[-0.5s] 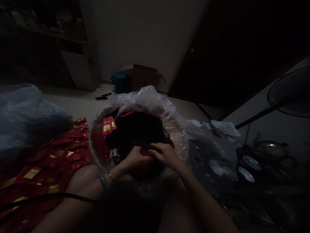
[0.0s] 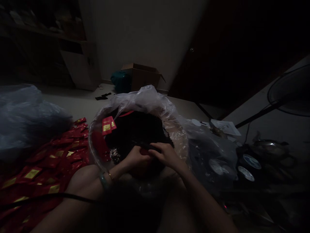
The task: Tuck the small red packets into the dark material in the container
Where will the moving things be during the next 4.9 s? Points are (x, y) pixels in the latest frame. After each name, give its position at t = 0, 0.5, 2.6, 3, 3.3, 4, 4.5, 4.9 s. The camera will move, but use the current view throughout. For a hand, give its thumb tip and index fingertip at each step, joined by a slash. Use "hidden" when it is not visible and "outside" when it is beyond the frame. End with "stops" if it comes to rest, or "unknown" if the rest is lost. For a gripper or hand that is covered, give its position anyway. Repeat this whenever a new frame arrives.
black handheld heat sealer: (150, 147) (169, 148) (174, 155) stops
small red packet: (108, 126) (108, 126) hidden (145, 149) (142, 155) (148, 144) (146, 146) (148, 150)
left hand: (154, 156)/(152, 154) (149, 143)/(149, 147) unknown
right hand: (150, 150)/(148, 145) (164, 146)/(165, 143) (148, 142)/(147, 138) (153, 140)/(152, 132) (148, 141)/(147, 133) (150, 141)/(149, 143) (147, 149)/(144, 149) (142, 151)/(143, 158)

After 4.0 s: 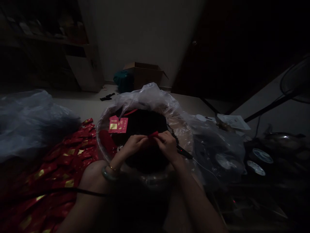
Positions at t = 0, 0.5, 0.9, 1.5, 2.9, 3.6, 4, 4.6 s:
small red packet: (152, 138) (150, 140) (152, 144) (151, 147) (127, 133) (134, 136) (137, 138) (138, 139)
left hand: (148, 139)/(150, 140) (148, 137)/(148, 141) (148, 141)/(149, 143) (144, 150)/(150, 142) (132, 136)/(128, 129) (135, 141)/(133, 133) (138, 143)/(136, 136) (143, 145)/(136, 135)
right hand: (154, 137)/(153, 138) (151, 144)/(148, 144) (146, 146)/(148, 153) (150, 143)/(145, 147) (134, 162)/(131, 148) (147, 133)/(147, 132) (153, 121)/(148, 122) (143, 130)/(140, 126)

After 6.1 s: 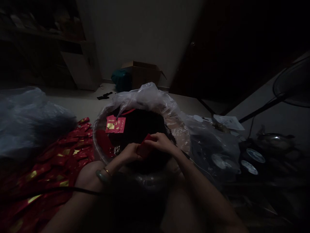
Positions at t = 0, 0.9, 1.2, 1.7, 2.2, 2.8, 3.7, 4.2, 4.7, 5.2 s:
black handheld heat sealer: (177, 149) (177, 149) (177, 149) (177, 149) (177, 149) (177, 149) (172, 146) (157, 143) (153, 145) (151, 144)
small red packet: (145, 147) (147, 145) (146, 145) (144, 154) (142, 152) (142, 148) (143, 146) (143, 147) (143, 151) (143, 155)
left hand: (142, 160)/(143, 153) (147, 156)/(149, 149) (150, 155)/(151, 147) (148, 150)/(149, 148) (146, 141)/(144, 145) (148, 151)/(144, 151) (150, 151)/(148, 150) (151, 153)/(147, 153) (152, 154)/(150, 153) (148, 144)/(148, 142)
right hand: (146, 141)/(150, 145) (147, 141)/(148, 142) (147, 143)/(148, 147) (145, 145)/(143, 148) (144, 142)/(146, 140) (142, 145)/(141, 140) (171, 150)/(171, 140) (155, 147)/(153, 139) (149, 148)/(147, 143) (151, 148)/(148, 146)

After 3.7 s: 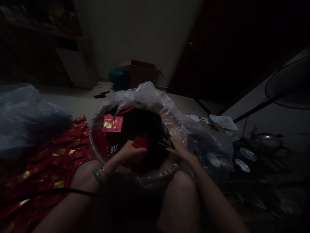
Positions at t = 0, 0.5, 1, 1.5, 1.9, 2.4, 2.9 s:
black handheld heat sealer: (169, 145) (154, 143) (150, 144) (148, 143) (146, 143) (145, 144) (167, 140)
small red packet: (140, 146) (140, 146) (140, 150) (139, 154) (138, 154) (139, 154) (141, 153)
left hand: (147, 151)/(145, 149) (148, 152)/(144, 152) (149, 153)/(147, 153) (145, 143)/(145, 142) (142, 142)/(142, 142) (142, 142)/(142, 143) (145, 144)/(146, 144)
right hand: (167, 149)/(168, 139) (152, 146)/(150, 139) (146, 148)/(144, 143) (148, 148)/(145, 145) (144, 146)/(142, 144) (144, 147)/(142, 145) (163, 142)/(163, 139)

